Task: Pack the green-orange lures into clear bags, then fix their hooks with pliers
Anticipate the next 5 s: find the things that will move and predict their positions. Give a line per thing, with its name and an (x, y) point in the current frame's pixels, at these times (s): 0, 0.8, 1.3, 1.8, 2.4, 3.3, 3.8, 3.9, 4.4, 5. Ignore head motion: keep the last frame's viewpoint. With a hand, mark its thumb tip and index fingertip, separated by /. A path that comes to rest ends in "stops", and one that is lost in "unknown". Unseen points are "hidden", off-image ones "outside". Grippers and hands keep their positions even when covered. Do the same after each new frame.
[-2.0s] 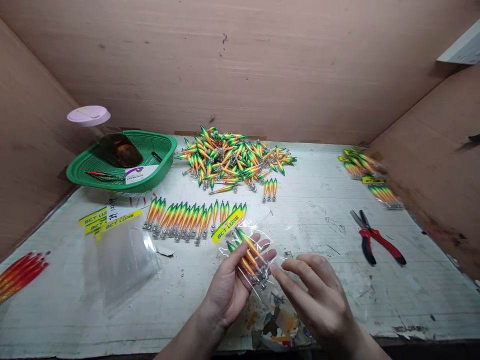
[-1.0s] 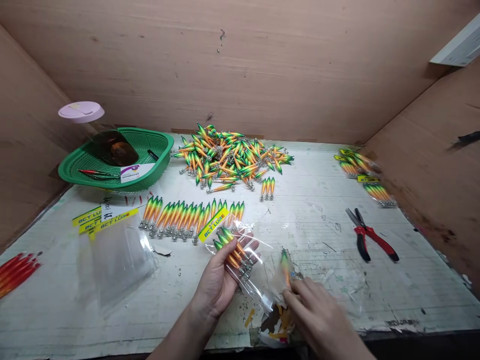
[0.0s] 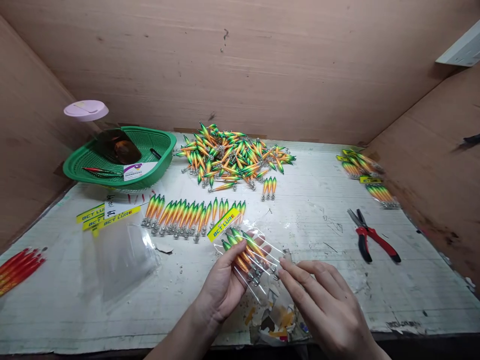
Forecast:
clear lure bag with yellow header: (245, 254) (245, 254) (246, 254) (238, 256) (236, 252) (246, 257) (257, 262) (265, 261) (276, 251) (277, 245)
green-orange lure: (257, 249) (254, 248) (255, 245) (246, 244) (242, 238) (252, 248) (261, 254) (269, 254) (279, 246) (281, 241)
green-orange lure: (274, 185) (274, 185) (274, 185) (273, 186) (311, 298) (265, 252) (270, 252) (278, 253) (288, 245) (291, 241)
left hand: (247, 242)/(252, 233) (252, 242)/(253, 233) (253, 245)/(258, 237) (242, 242)/(247, 235) (240, 237)/(245, 231) (251, 247)/(258, 242) (263, 249)/(271, 249) (273, 251)/(279, 250) (282, 280)/(263, 241) (271, 271)/(264, 246)
right hand: (300, 294)/(275, 275) (284, 278)/(278, 273) (282, 272)/(277, 269) (273, 197)/(274, 192) (295, 252)/(294, 246) (300, 284)/(287, 284) (301, 290)/(301, 290) (299, 287)/(301, 283) (296, 271)/(294, 282) (292, 275)/(288, 280)

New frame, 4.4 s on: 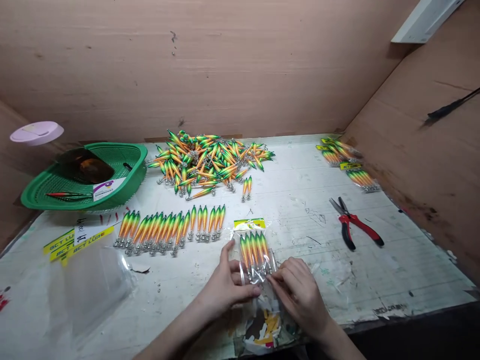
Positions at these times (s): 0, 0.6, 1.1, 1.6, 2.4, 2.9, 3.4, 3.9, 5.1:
clear lure bag with yellow header: (255, 254) (256, 247) (255, 241) (255, 233) (256, 239) (254, 240) (255, 242) (256, 247) (259, 249)
green-orange lure: (259, 248) (260, 243) (260, 238) (261, 237) (261, 235) (260, 237) (260, 239) (261, 244) (264, 251)
green-orange lure: (264, 247) (266, 242) (265, 236) (265, 231) (266, 235) (265, 237) (265, 239) (266, 243) (275, 248)
left hand: (261, 284)/(245, 245) (250, 276)/(244, 250) (246, 277)/(243, 250) (247, 264)/(260, 240) (248, 272)/(240, 251) (248, 273)/(237, 252) (233, 270)/(244, 257) (240, 277)/(247, 285) (263, 264)/(249, 249)
right hand: (275, 272)/(274, 285) (271, 278)/(268, 284) (264, 269)/(258, 267) (262, 260)/(255, 260) (260, 280)/(255, 284) (251, 283)/(252, 293) (334, 262)/(326, 254) (284, 285)/(273, 292) (286, 265)/(288, 268)

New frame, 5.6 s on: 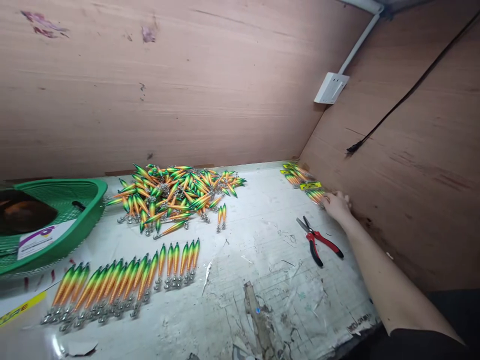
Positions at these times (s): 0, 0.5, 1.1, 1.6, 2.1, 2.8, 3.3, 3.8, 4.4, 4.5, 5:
clear lure bag with yellow header: hidden hidden (191, 293) (161, 302) (169, 302) (162, 310) (158, 313) (162, 308) (166, 317) (157, 323) (136, 334)
green-orange lure: (224, 215) (224, 215) (224, 215) (224, 214) (218, 333) (172, 298) (158, 312) (164, 303) (170, 306) (161, 313) (130, 333)
green-orange lure: (220, 216) (220, 216) (220, 216) (220, 216) (220, 216) (220, 216) (220, 216) (208, 345) (179, 294) (168, 301) (139, 322)
right hand: (317, 195)/(321, 190) (273, 240)/(275, 232) (202, 310)/(208, 277) (214, 223)/(215, 216) outside outside/(169, 350) (208, 225)/(210, 218) outside (194, 324)/(174, 325) (203, 277)/(191, 274) (206, 285)/(203, 284)

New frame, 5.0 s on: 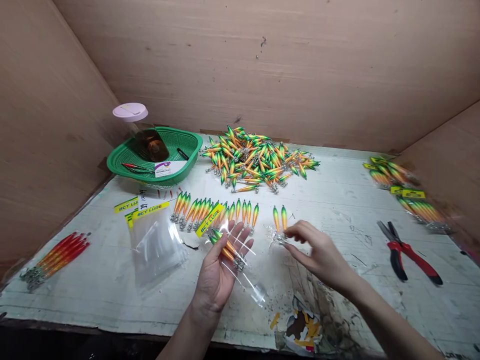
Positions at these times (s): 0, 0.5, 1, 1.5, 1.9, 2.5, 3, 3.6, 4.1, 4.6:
clear lure bag with yellow header: (229, 250) (247, 249) (252, 252) (250, 253) (250, 253) (250, 254) (250, 255) (245, 255) (212, 256) (224, 252)
green-orange lure: (222, 248) (241, 250) (243, 252) hidden hidden hidden hidden hidden hidden hidden
green-orange lure: (227, 244) (244, 245) (247, 249) hidden hidden hidden hidden hidden hidden hidden
pair of green-orange lures: (280, 220) (288, 289) (262, 249) (261, 249) (261, 247) (258, 246) (259, 247) (252, 245) (216, 242) (230, 239)
green-orange lure: (255, 215) (255, 215) (255, 215) (255, 215) (255, 215) (255, 215) (255, 215) (255, 215) (256, 214) (290, 284)
left hand: (227, 233)/(231, 221) (246, 232)/(254, 228) (251, 237)/(257, 228) (255, 240)/(261, 232) (255, 241)/(260, 235) (252, 242)/(257, 233) (253, 242)/(257, 234) (252, 245)/(256, 237) (216, 244)/(218, 230) (227, 238)/(230, 228)
right hand: (288, 241)/(285, 239) (325, 328)/(309, 330) (285, 277)/(273, 259) (284, 270)/(277, 258) (280, 270)/(279, 264) (290, 267)/(293, 267) (292, 265)/(288, 260) (285, 262)/(282, 267) (247, 230)/(250, 227) (327, 324)/(317, 316)

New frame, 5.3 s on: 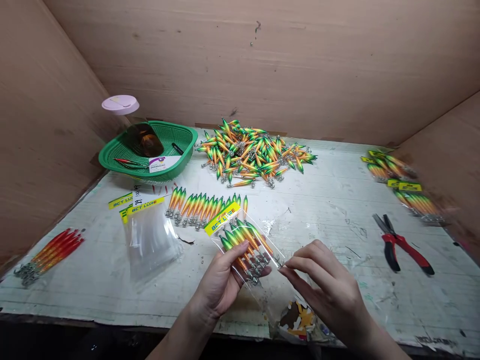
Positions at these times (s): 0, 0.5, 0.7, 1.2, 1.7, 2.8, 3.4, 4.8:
clear lure bag with yellow header: (243, 248) (276, 248) (279, 244) (276, 241) (274, 244) (279, 244) (278, 244) (312, 242)
pair of green-orange lures: (246, 237) (273, 242) (277, 240) (277, 240) (275, 241) (277, 243) (275, 243) (301, 244)
green-orange lure: (259, 240) (282, 241) (286, 241) (285, 241) (283, 243) (286, 245) (284, 243) (316, 245)
left hand: (250, 242)/(255, 237) (288, 278)/(250, 228) (272, 268)/(247, 237) (265, 268)/(247, 243) (264, 270)/(246, 244) (263, 285)/(270, 290) (256, 265)/(260, 273) unknown
right hand: (289, 265)/(284, 270) (301, 268)/(295, 275) (295, 273)/(293, 283) (263, 279)/(261, 287) (329, 275)/(328, 286) (296, 295)/(280, 292) (294, 266)/(291, 272) (327, 249)/(310, 256)

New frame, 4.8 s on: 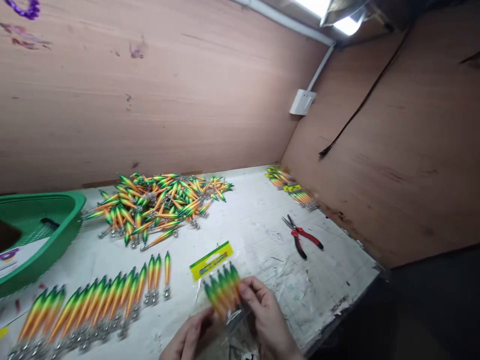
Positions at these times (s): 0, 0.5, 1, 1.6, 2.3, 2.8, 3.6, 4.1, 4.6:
clear lure bag with yellow header: (222, 287) (260, 234) (283, 201) stops
clear lure bag with yellow header: hidden hidden outside outside outside outside (112, 359) outside (115, 357)
green-orange lure: (167, 272) (167, 272) (167, 272) (167, 272) (162, 311) outside outside outside outside

